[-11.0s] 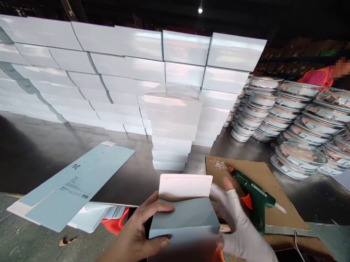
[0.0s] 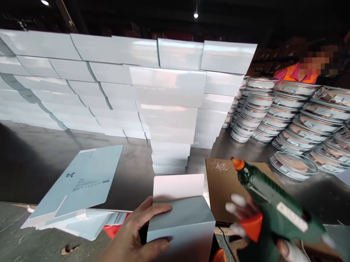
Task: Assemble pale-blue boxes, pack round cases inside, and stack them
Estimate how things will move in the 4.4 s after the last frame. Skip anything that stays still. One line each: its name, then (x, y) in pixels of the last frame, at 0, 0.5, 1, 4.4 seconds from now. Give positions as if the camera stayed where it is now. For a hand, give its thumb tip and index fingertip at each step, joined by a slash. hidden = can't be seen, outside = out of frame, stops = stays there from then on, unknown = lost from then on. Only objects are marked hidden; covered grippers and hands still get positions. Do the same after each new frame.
green hot glue gun: (276, 206) hidden hidden (249, 192)
pale-blue box: (180, 222) (182, 217) (176, 223) (185, 202)
round clear case: (293, 164) (293, 164) (293, 164) (184, 192)
left hand: (164, 240)/(167, 207) (176, 243)/(180, 208) (158, 236)/(160, 207) (168, 214)/(163, 189)

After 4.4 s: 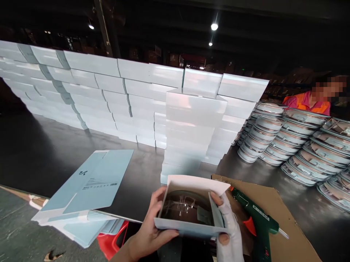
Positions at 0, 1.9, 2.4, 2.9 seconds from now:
green hot glue gun: (258, 217) (224, 214) (269, 214) (268, 218)
pale-blue box: (191, 218) (199, 206) (193, 207) (185, 206)
left hand: (173, 230)/(170, 202) (196, 218)/(197, 196) (181, 214)/(184, 193) (169, 222)/(175, 199)
right hand: (222, 239)/(211, 200) (218, 235)/(218, 221) (257, 223)/(244, 223) (229, 215)/(237, 180)

